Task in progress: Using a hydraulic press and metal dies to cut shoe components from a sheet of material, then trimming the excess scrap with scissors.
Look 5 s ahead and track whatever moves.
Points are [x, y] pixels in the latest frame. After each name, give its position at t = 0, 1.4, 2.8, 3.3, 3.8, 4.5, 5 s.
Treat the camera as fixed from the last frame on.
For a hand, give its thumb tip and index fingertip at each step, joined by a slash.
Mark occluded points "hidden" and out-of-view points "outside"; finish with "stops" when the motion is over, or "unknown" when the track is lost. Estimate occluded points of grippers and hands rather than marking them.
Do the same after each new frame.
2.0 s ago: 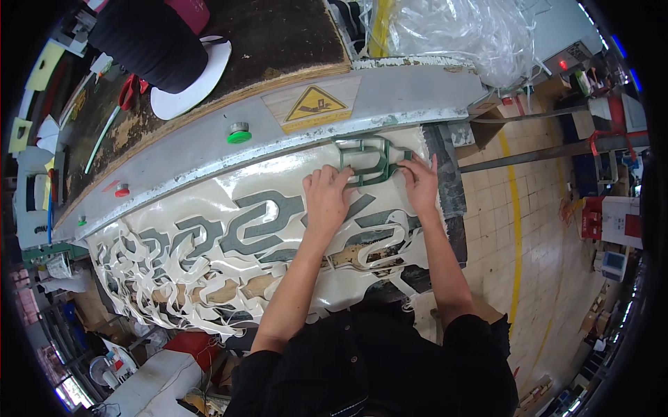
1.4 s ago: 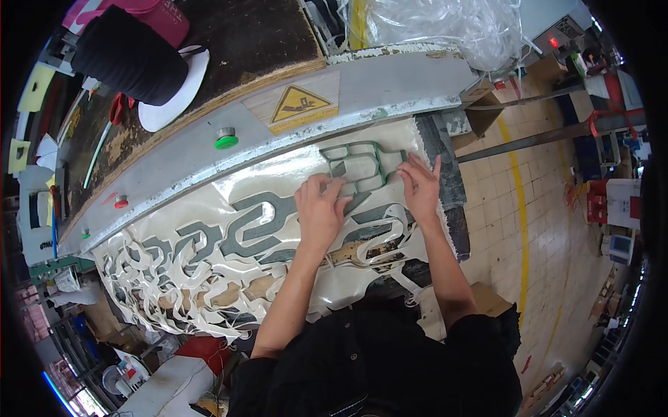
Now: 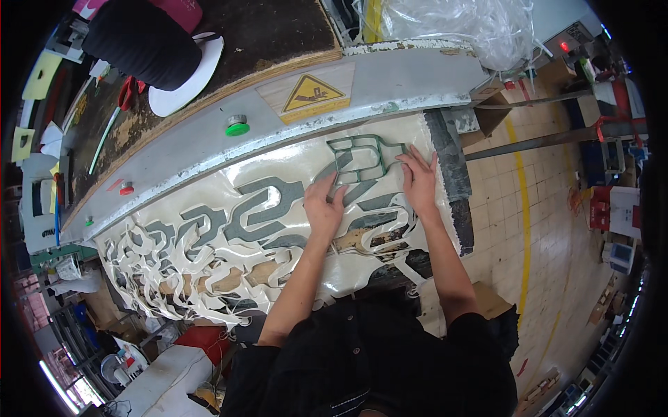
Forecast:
green metal cutting die: [363, 158] [370, 149] hidden hidden [374, 133] [383, 157] [389, 157]
large cream sheet with cutouts: [287, 224] [287, 224] [257, 202] [265, 217] [268, 224] stops
large dark cutting board: [455, 182] [455, 182] [464, 172] [465, 175] [460, 167] [452, 166] [452, 166]
left hand: [345, 187]/[334, 172] [346, 190]/[342, 171] [311, 206]/[303, 207] [334, 241]/[314, 228] [340, 257]/[325, 255] [353, 225]/[339, 209] [362, 208]/[347, 192]
right hand: [403, 165]/[398, 157] [373, 175]/[398, 147] [358, 250]/[362, 228] [366, 232]/[371, 215] [387, 266]/[389, 252] [421, 163]/[411, 140] [422, 167]/[418, 138]

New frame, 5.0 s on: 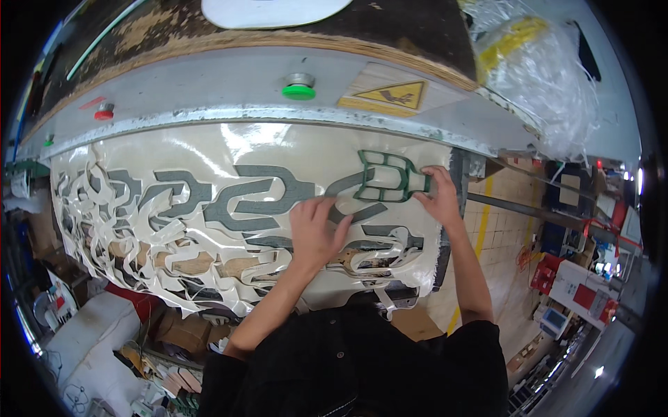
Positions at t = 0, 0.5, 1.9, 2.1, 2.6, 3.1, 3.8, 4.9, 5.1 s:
green metal cutting die: [390, 177] [370, 161] [284, 299] [297, 302] [283, 313] [208, 241] [270, 243] stops
thick stack of cream cut pieces: hidden hidden hidden [327, 305] [320, 274] [485, 208] [197, 298] [171, 233] [171, 232]
left hand: [352, 221]/[343, 201] [401, 186]/[404, 163] [287, 308]/[288, 282] [302, 314]/[307, 285] [253, 321]/[257, 293] [241, 245]/[240, 232] [196, 295]/[187, 267] [167, 211]/[161, 206] [167, 210]/[156, 200]
right hand: [415, 196]/[423, 168] [395, 193]/[427, 164] [288, 316]/[300, 274] [300, 317]/[307, 271] [336, 237]/[324, 238] [493, 220]/[487, 206] [196, 287]/[189, 275] [173, 206]/[170, 186] [181, 234]/[174, 214]

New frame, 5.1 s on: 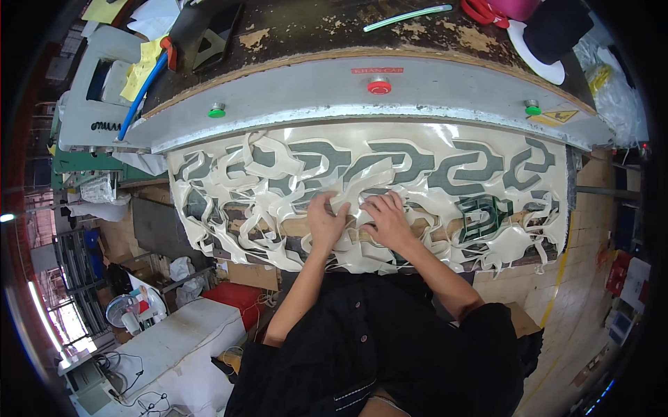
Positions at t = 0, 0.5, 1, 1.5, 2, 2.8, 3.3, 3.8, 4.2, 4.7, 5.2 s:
thick stack of cream cut pieces: [353, 224] [348, 241] [317, 256] [327, 233] [307, 229] [329, 232] [328, 229] [326, 222] [322, 216] [317, 230] [307, 235]
small bunch of cream cut pieces: [274, 162] [274, 162] [299, 161] [289, 167] hidden hidden hidden hidden hidden hidden hidden
small bunch of cream cut pieces: hidden hidden hidden hidden [266, 163] [296, 151] [263, 210] [273, 217] hidden hidden hidden
small bunch of cream cut pieces: hidden hidden hidden hidden [214, 176] [214, 176] [214, 176] [214, 176] [214, 176] [214, 176] [246, 176]
left hand: [346, 203]/[331, 195] [341, 246]/[345, 227] [307, 162]/[316, 152] [295, 167]/[298, 159] [301, 229]/[303, 217] [309, 155]/[304, 143] [243, 187]/[263, 189] [297, 227]/[294, 220] [321, 240]/[322, 232] [326, 264]/[327, 245] [245, 171]/[232, 169]
right hand: [364, 225]/[362, 205] [341, 237]/[340, 207] [318, 254]/[318, 243] [333, 229]/[335, 218] [317, 226]/[316, 200] [341, 229]/[344, 212] [341, 217]/[344, 201] [331, 219]/[339, 193] [333, 220]/[339, 194] [338, 224]/[338, 204] [309, 237]/[319, 219]

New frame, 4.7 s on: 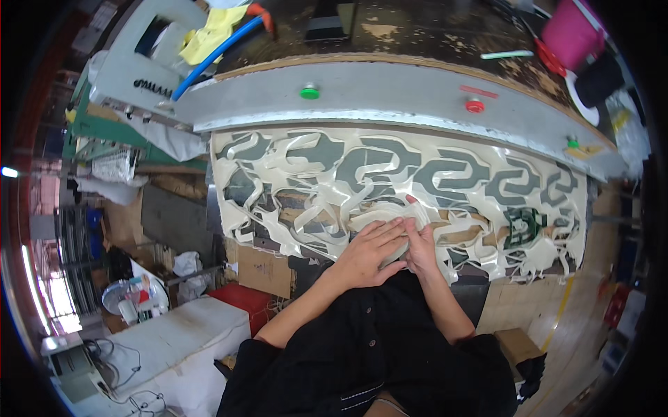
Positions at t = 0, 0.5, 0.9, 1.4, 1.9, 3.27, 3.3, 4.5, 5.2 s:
thick stack of cream cut pieces: [388, 221] [378, 226] [343, 229] [319, 189] [286, 190] hidden hidden [435, 33] [451, 54]
small bunch of cream cut pieces: [297, 158] [308, 160] [289, 155] [207, 185] [180, 232] [495, 52] [531, 49] hidden hidden
left hand: [397, 255]/[402, 235] [301, 158]/[286, 154] [297, 174]/[293, 164] [257, 212]/[255, 189] [243, 256]/[246, 254] [456, 65]/[457, 37] [494, 42]/[487, 24] [404, 49]/[434, 3] [422, 61]/[473, 23]
right hand: [408, 218]/[406, 200] [382, 226]/[392, 211] [353, 227]/[369, 213] [316, 195]/[329, 176] [283, 196]/[289, 172] [489, 77]/[492, 54] [503, 82]/[503, 62] [457, 68]/[461, 48] [458, 73]/[466, 40]

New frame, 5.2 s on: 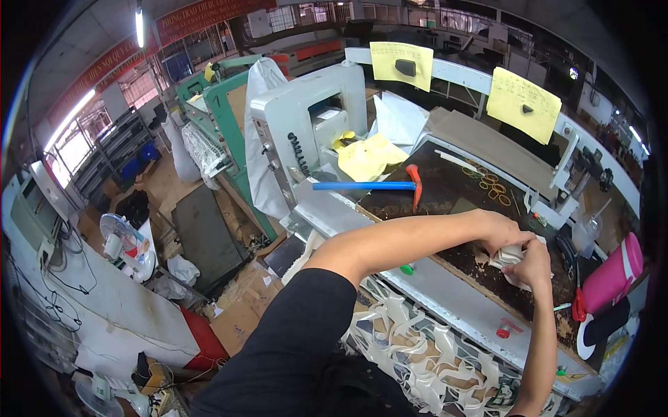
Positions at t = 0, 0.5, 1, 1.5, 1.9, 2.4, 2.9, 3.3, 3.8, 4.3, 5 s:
green metal cutting die: [505, 395] [505, 395] [505, 395] [505, 395] [505, 395] [494, 409] [511, 388] [501, 336] [482, 342] stops
large cream sheet with cutouts: [417, 349] [417, 349] [417, 349] [408, 342] [410, 354] [421, 352] [404, 346] [404, 346] [428, 353] [431, 352] [420, 353]
large dark cutting board: [292, 250] [292, 250] [292, 250] [291, 257] [290, 276] [553, 398] stops
thick stack of cream cut pieces: [508, 255] [527, 251] [519, 248] [524, 233] stops
left hand: [491, 256]/[532, 239] [493, 267]/[524, 234] [485, 281]/[508, 246] [374, 362]/[374, 346] [370, 361]/[363, 354] [359, 365]/[350, 362] [343, 371]/[337, 371] [364, 354]/[360, 354] [388, 275]/[383, 283] [374, 258]/[372, 264] [373, 278]/[363, 284]
right hand: [507, 271]/[522, 249] [506, 269]/[517, 250] [498, 285]/[518, 270] [404, 388]/[423, 383] [397, 397]/[414, 394] [476, 414]/[484, 416] [492, 404]/[497, 405] [494, 351]/[499, 350] [511, 366]/[519, 374] [516, 364]/[517, 378] [516, 374]/[514, 387]

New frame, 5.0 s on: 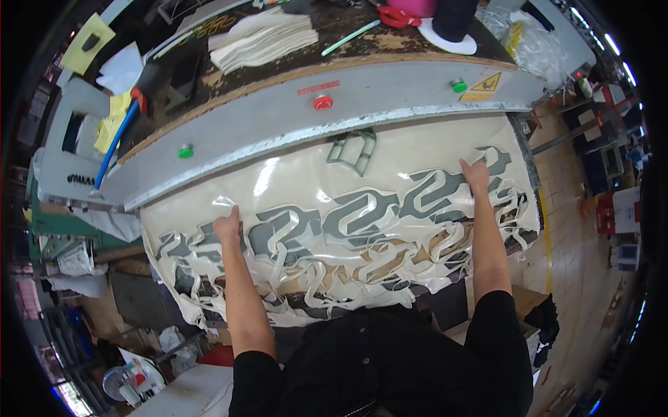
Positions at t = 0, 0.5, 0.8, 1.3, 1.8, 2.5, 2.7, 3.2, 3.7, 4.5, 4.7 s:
large cream sheet with cutouts: [344, 219] [339, 233] [330, 240] [322, 232] [345, 223] [359, 215] [361, 218] [360, 224] [348, 229] [327, 233] [336, 229]
left hand: [234, 209]/[233, 222] [238, 241]/[237, 260] [214, 271]/[209, 277] [200, 317]/[205, 318] [231, 323]/[234, 323] [245, 334]/[244, 335] [265, 335]/[265, 337] [293, 293]/[283, 290] [369, 273]/[356, 271] [207, 271]/[202, 274] [204, 262]/[209, 267]
right hand: [457, 161]/[469, 173] [464, 179]/[475, 191] [499, 210]/[512, 209] [466, 263]/[459, 263] [464, 298]/[467, 299] [521, 221]/[506, 216] [519, 224]/[518, 236] [507, 217]/[517, 211] [445, 252]/[450, 247] [461, 191]/[451, 190] [482, 181]/[476, 184]

